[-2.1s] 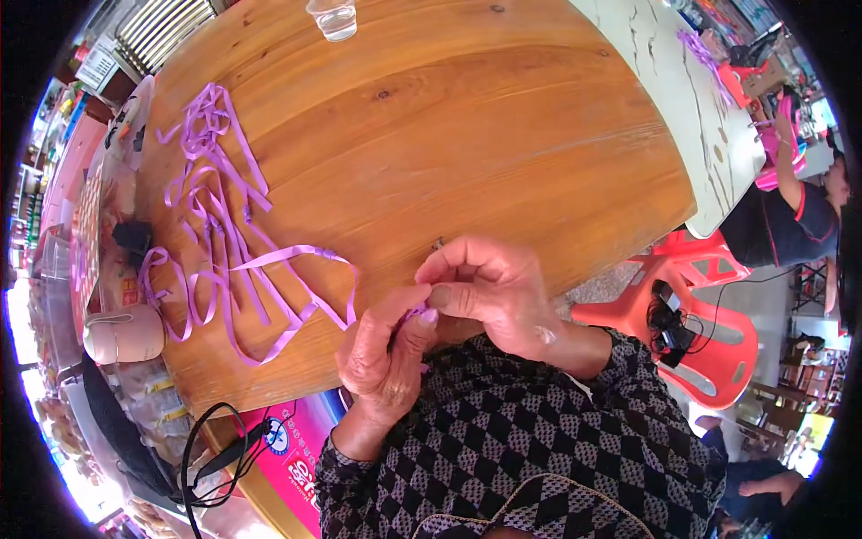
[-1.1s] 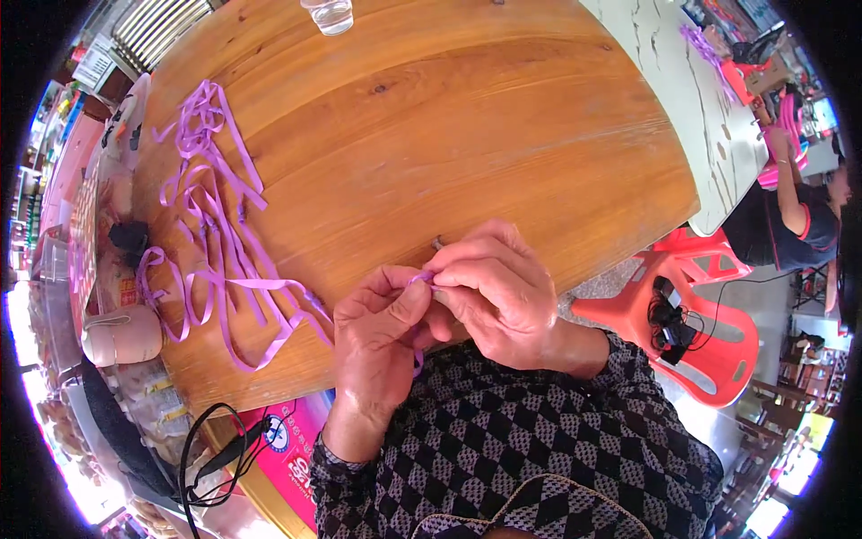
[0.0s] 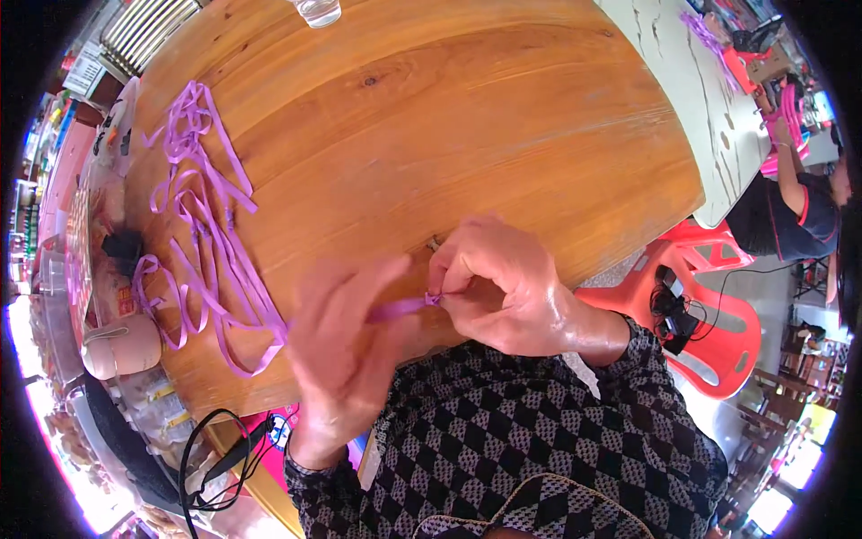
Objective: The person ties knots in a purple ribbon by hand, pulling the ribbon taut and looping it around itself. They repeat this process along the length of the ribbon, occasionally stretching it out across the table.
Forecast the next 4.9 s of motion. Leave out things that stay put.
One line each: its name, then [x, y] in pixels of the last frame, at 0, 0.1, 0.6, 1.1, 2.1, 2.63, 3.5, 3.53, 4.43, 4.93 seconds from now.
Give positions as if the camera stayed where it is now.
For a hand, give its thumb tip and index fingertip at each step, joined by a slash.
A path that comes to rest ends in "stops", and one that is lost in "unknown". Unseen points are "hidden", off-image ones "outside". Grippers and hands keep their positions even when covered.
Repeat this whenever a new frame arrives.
purple ribbon with clasp beads: [393, 310] [400, 306] [427, 290] [432, 293] [440, 300] [445, 299] [443, 301] [443, 300] [456, 292] [469, 301]
left hand: [393, 311]/[383, 265] [423, 314]/[414, 277] [420, 299]/[419, 287] [428, 304]/[427, 285] [421, 293]/[430, 303] [426, 295]/[426, 301] [434, 297]/[435, 299] [434, 297]/[434, 301] [435, 298]/[435, 297] [449, 310]/[449, 308]
right hand: [454, 291]/[464, 290] [453, 287]/[461, 289] [446, 281]/[448, 278] [445, 291]/[454, 284] [443, 311]/[438, 284] [448, 316]/[449, 288] [448, 310]/[450, 287] [448, 309]/[450, 288] [459, 307]/[456, 276] [488, 297]/[501, 294]

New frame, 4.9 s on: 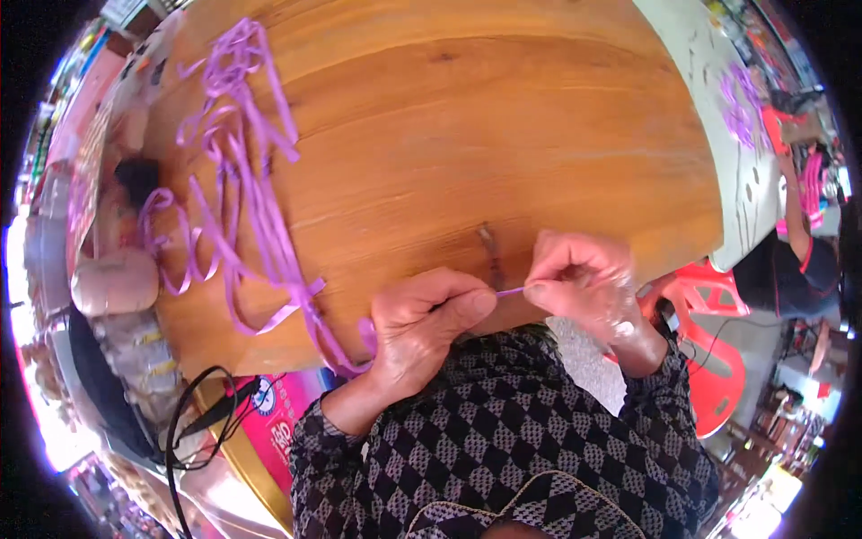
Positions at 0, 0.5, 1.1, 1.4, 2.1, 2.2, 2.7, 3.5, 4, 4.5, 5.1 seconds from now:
purple ribbon with clasp beads: [508, 292] [376, 285] [398, 173] [433, 185] [419, 231] [422, 231] [400, 220] [401, 214] [408, 233] [409, 222] [402, 218]
left hand: [488, 299]/[486, 296] [162, 93]/[287, 45] [121, 207]/[138, 191] [406, 194]/[350, 106] [401, 253]/[428, 233] [424, 280]/[444, 229] [468, 297]/[469, 274] [437, 279]/[434, 273] [455, 303]/[461, 305] [451, 274]/[451, 266] [454, 270]/[449, 258]
right hand: [527, 292]/[540, 291] [403, 335]/[365, 233] [594, 138]/[586, 136] [524, 208]/[520, 203] [512, 255]/[519, 249] [479, 289]/[485, 283] [477, 278]/[482, 261] [456, 287]/[458, 257] [471, 286]/[479, 267] [478, 273]/[485, 267] [475, 276]/[479, 259]

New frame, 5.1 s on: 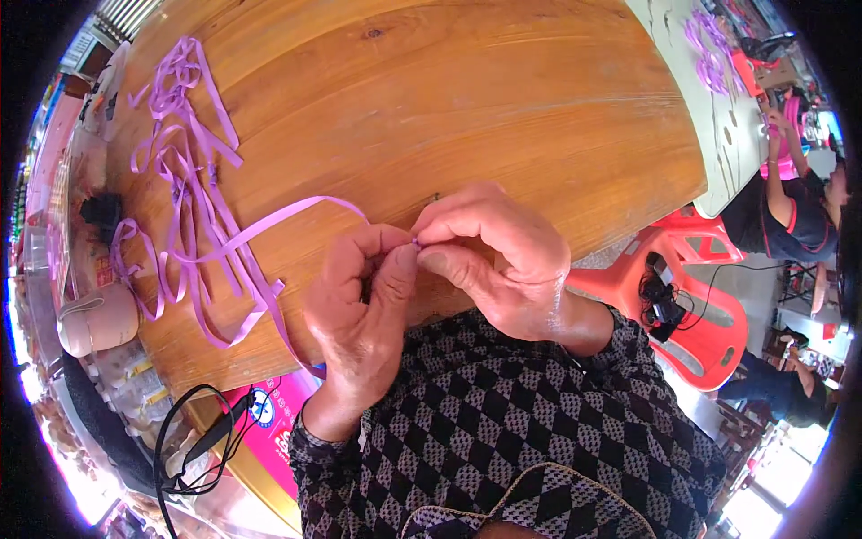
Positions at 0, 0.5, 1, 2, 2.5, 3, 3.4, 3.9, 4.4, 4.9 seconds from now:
purple ribbon with clasp beads: [345, 203] [331, 197] [342, 240] [317, 217] [320, 220] [325, 222] [324, 224] [328, 224] [330, 224] [330, 235]
left hand: [407, 250]/[403, 238] [371, 238]/[377, 203] [281, 234]/[261, 205] [409, 245]/[418, 244] [427, 240]/[435, 240] [428, 238]/[428, 230] [417, 232]/[417, 232] [409, 246]/[425, 239] [396, 257]/[409, 249] [435, 275]/[425, 239]
right hand: [431, 254]/[432, 234] [444, 250]/[453, 240] [448, 283]/[450, 269] [465, 246]/[461, 204] [447, 269]/[430, 226] [460, 241]/[452, 216] [462, 248]/[462, 231] [443, 274]/[430, 225] [458, 252]/[461, 231] [445, 270]/[445, 251]

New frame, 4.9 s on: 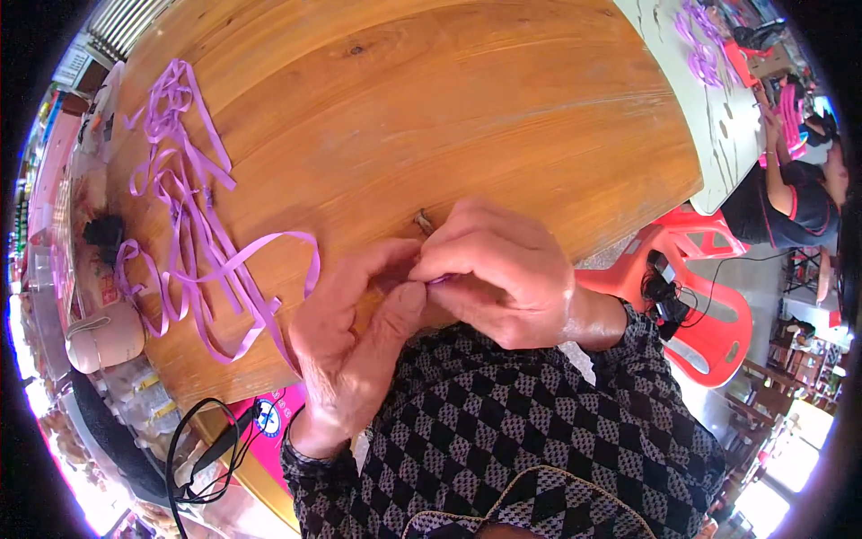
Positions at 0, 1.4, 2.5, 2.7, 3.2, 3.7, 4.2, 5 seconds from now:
left hand: [418, 293]/[409, 257] [423, 289]/[419, 273] [404, 278]/[407, 274] [400, 279]/[408, 275] [397, 274]/[410, 272] [401, 273]/[407, 274] [400, 268]/[407, 263] [423, 305]/[415, 288]
right hand: [429, 287]/[425, 271] [448, 267]/[444, 263] [440, 264]/[438, 269] [439, 263]/[437, 268] [449, 262]/[439, 267] [440, 260]/[431, 265] [425, 295]/[413, 249] [452, 286]/[448, 278]

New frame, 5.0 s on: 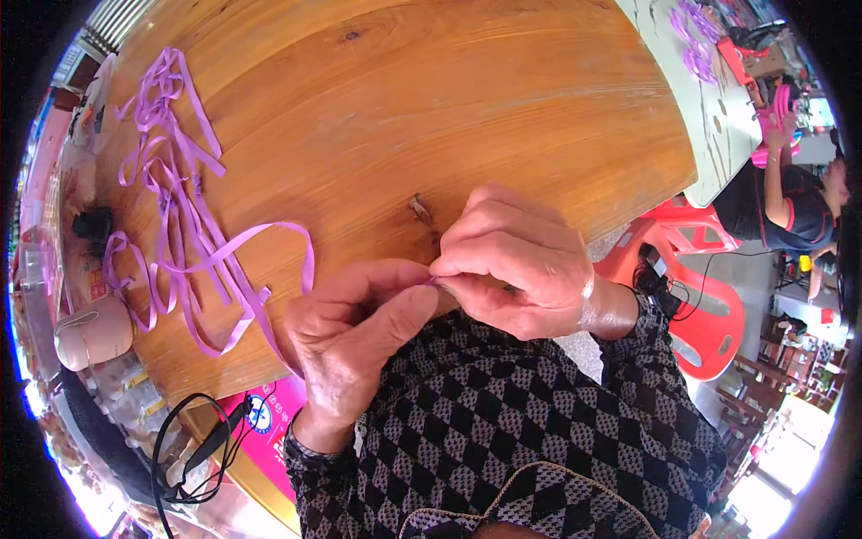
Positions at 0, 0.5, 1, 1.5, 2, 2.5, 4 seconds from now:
purple ribbon with clasp beads: [310, 253] [310, 256] [309, 255] [307, 256] [307, 257] [306, 255] [306, 286]
left hand: [417, 292]/[408, 275] [420, 286]/[414, 272] [421, 280]/[415, 268] [419, 281]/[414, 264] [415, 279]/[410, 268] [415, 276]/[411, 265] [452, 302]/[445, 294]
right hand: [447, 272]/[445, 262] [440, 297]/[436, 261] [449, 261]/[447, 260] [443, 261]/[441, 254] [442, 252]/[440, 254] [461, 242]/[451, 223] [473, 284]/[481, 279]

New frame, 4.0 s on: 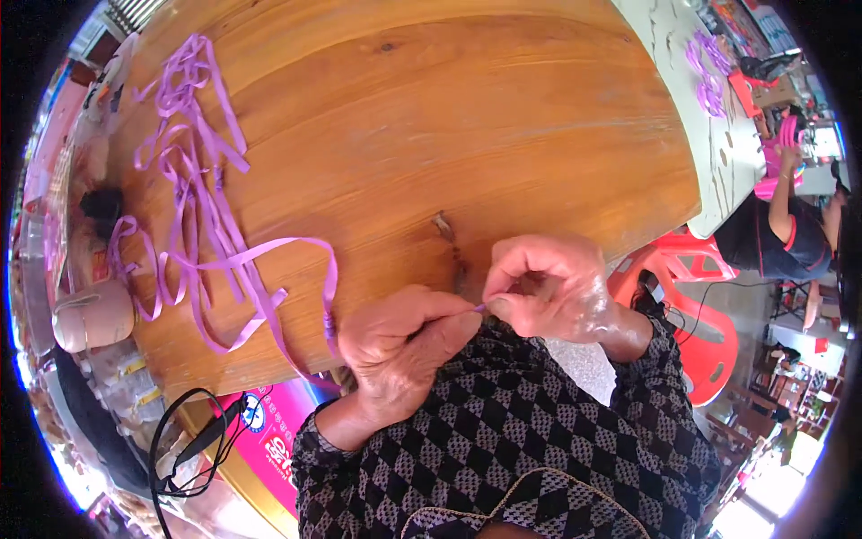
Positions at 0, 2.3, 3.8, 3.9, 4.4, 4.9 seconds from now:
purple ribbon with clasp beads: [330, 290] [433, 176] [432, 322] [435, 319] [441, 315] [444, 320]
left hand: [471, 316]/[465, 307] [158, 268]/[179, 283] [392, 270]/[395, 249] [404, 274]/[409, 252] [413, 273]/[404, 247] [412, 283]/[404, 259]
right hand: [490, 299]/[499, 296] [663, 146]/[657, 141] [467, 258]/[441, 219] [452, 276]/[423, 227] [440, 279]/[429, 247] [441, 275]/[441, 255]

